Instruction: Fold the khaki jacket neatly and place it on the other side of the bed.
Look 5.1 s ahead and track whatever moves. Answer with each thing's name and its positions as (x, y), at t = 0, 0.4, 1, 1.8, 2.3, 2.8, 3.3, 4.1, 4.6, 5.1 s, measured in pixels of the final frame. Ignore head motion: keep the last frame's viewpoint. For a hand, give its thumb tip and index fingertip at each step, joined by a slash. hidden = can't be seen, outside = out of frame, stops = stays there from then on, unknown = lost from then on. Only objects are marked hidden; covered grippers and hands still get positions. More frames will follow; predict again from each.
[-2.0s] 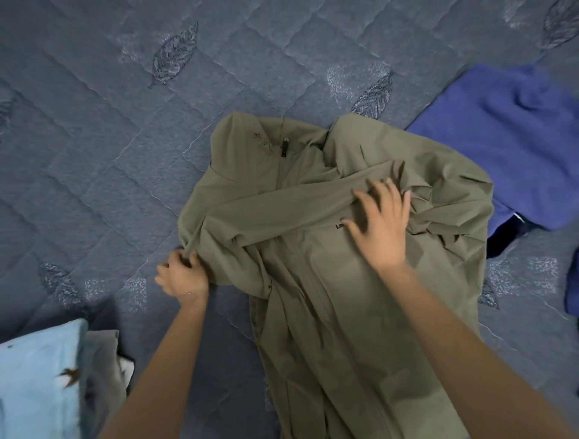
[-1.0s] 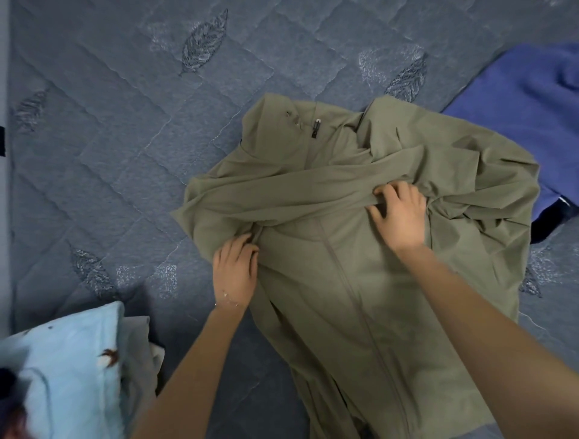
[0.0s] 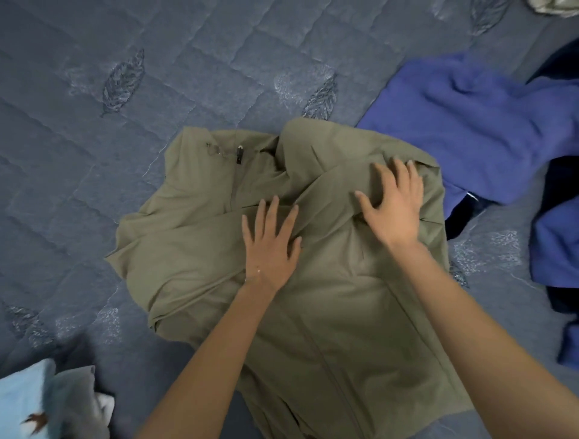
khaki hooded jacket: (303, 276) (302, 272) (292, 274) (335, 275) (341, 269) (386, 253) (398, 248) (364, 272) (320, 264) (300, 268)
left hand: (297, 237)/(292, 209) (314, 219)/(304, 196) (324, 187)/(320, 173) (389, 160)/(392, 147) (423, 195)/(432, 172) (548, 211)/(540, 206) outside (471, 218)/(467, 202) (293, 220)/(287, 217) (171, 244)/(160, 254)
right hand: (359, 191)/(378, 168) (415, 184)/(422, 183) (389, 226)/(409, 208) (537, 199)/(543, 194) (530, 238)/(548, 252) outside outside/(560, 218) (534, 199)/(552, 184) (358, 202)/(373, 200) (310, 170)/(318, 169)

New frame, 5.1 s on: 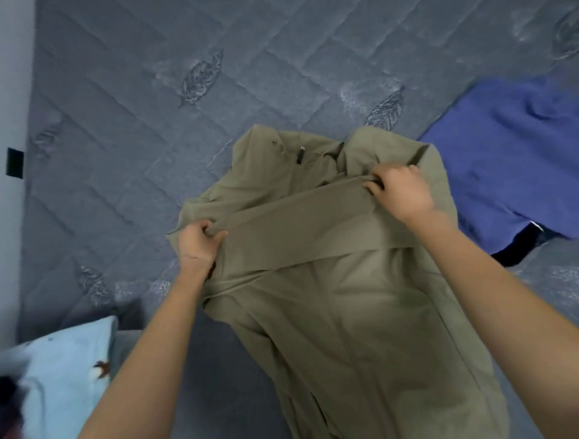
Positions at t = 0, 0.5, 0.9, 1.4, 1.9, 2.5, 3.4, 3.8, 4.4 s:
khaki hooded jacket: (344, 272) (330, 273) (322, 289) (334, 300) (345, 314) (357, 401) (339, 330) (327, 293) (320, 271)
left hand: (226, 232)/(217, 239) (277, 247)/(272, 221) (296, 287)/(287, 253) (309, 394)/(266, 381) outside outside (231, 400)/(235, 413) (189, 283)/(189, 292) (206, 236)/(196, 229)
right hand: (368, 178)/(375, 178) (345, 231)/(353, 209) (354, 286)/(362, 244) (427, 373)/(438, 325) (462, 415)/(493, 378) outside (432, 345)/(441, 329) (413, 248)/(432, 250) (420, 211)/(434, 201)

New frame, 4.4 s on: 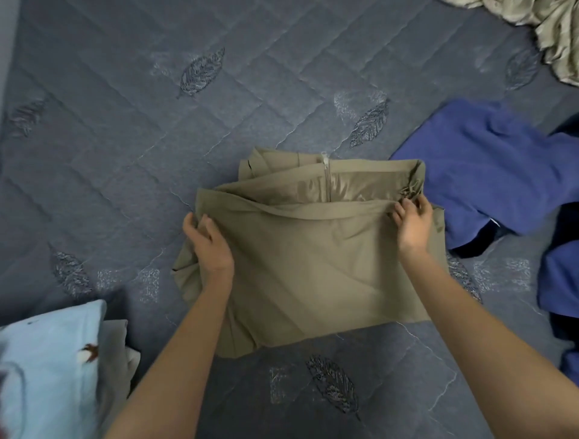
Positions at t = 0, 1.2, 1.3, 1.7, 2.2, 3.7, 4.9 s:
left hand: (208, 219)/(196, 213) (252, 211)/(238, 188) (251, 216)/(235, 193) (250, 280)/(236, 258) (213, 325)/(219, 329) (262, 161)/(263, 173) (248, 148)/(251, 133)
right hand: (405, 204)/(416, 198) (381, 172)/(389, 155) (370, 185)/(383, 163) (384, 250)/(409, 227) (414, 288)/(419, 291) (342, 174)/(361, 165) (334, 140)/(330, 132)

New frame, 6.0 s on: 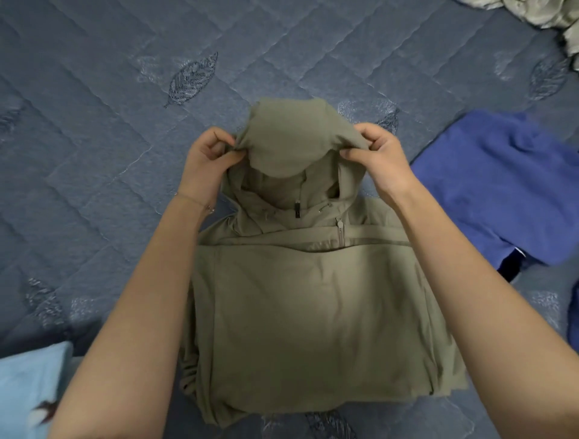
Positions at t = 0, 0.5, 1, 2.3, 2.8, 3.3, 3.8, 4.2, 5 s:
khaki hooded jacket: (317, 285) (324, 319) (317, 320) (315, 313) (248, 362) (238, 326) (229, 323) (233, 323) (257, 355)
left hand: (244, 159)/(237, 151) (275, 233)/(270, 203) (271, 324)/(276, 309) (349, 324)/(340, 289) (214, 302)/(253, 287) (209, 356)/(196, 332) (242, 335)/(230, 308) (228, 359)/(214, 324) (204, 371)/(160, 383)
right hand: (339, 156)/(340, 137) (336, 216)/(335, 164) (370, 315)/(352, 299) (411, 303)/(434, 278) (234, 321)/(245, 271) (244, 310)/(248, 269) (245, 290)/(249, 263) (227, 270)/(227, 215) (293, 335)/(322, 282)

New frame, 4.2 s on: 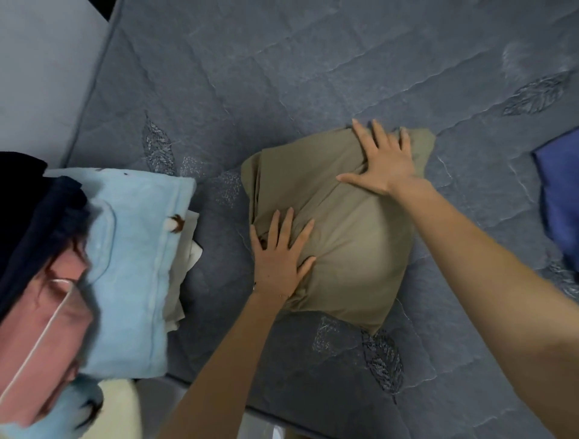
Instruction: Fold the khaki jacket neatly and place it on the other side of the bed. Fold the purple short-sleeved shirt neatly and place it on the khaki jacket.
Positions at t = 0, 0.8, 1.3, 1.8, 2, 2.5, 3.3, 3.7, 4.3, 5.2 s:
khaki hooded jacket: (335, 222) (345, 251) (348, 272) (343, 294) (322, 308) (281, 338) (283, 334) stops
left hand: (313, 255)/(306, 221) (291, 255)/(245, 254) (292, 282)/(278, 265) (269, 275)/(251, 246) (240, 279)/(231, 263) (214, 316)/(200, 307) outside/(357, 380) outside unknown
right hand: (338, 175)/(356, 121) (388, 252)/(428, 218) (390, 284)/(395, 274) (415, 301)/(416, 294) (382, 325)/(384, 331) (326, 371)/(328, 372) outside outside unknown

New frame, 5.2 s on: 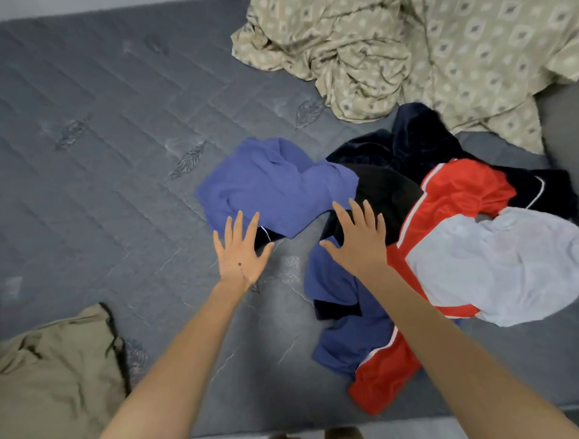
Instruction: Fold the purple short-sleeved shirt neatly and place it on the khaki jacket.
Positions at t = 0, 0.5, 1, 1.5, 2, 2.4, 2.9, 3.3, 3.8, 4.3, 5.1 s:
purple short-sleeved shirt: (271, 188) (271, 188) (269, 184) (201, 218) (32, 349) outside outside outside outside outside outside
left hand: (270, 240)/(255, 212) (277, 222)/(265, 205) (233, 192)/(229, 199) (63, 181)/(72, 198) outside unknown
right hand: (322, 238)/(337, 199) (308, 210)/(319, 176) (299, 181)/(307, 185) (201, 153)/(246, 174) outside unknown

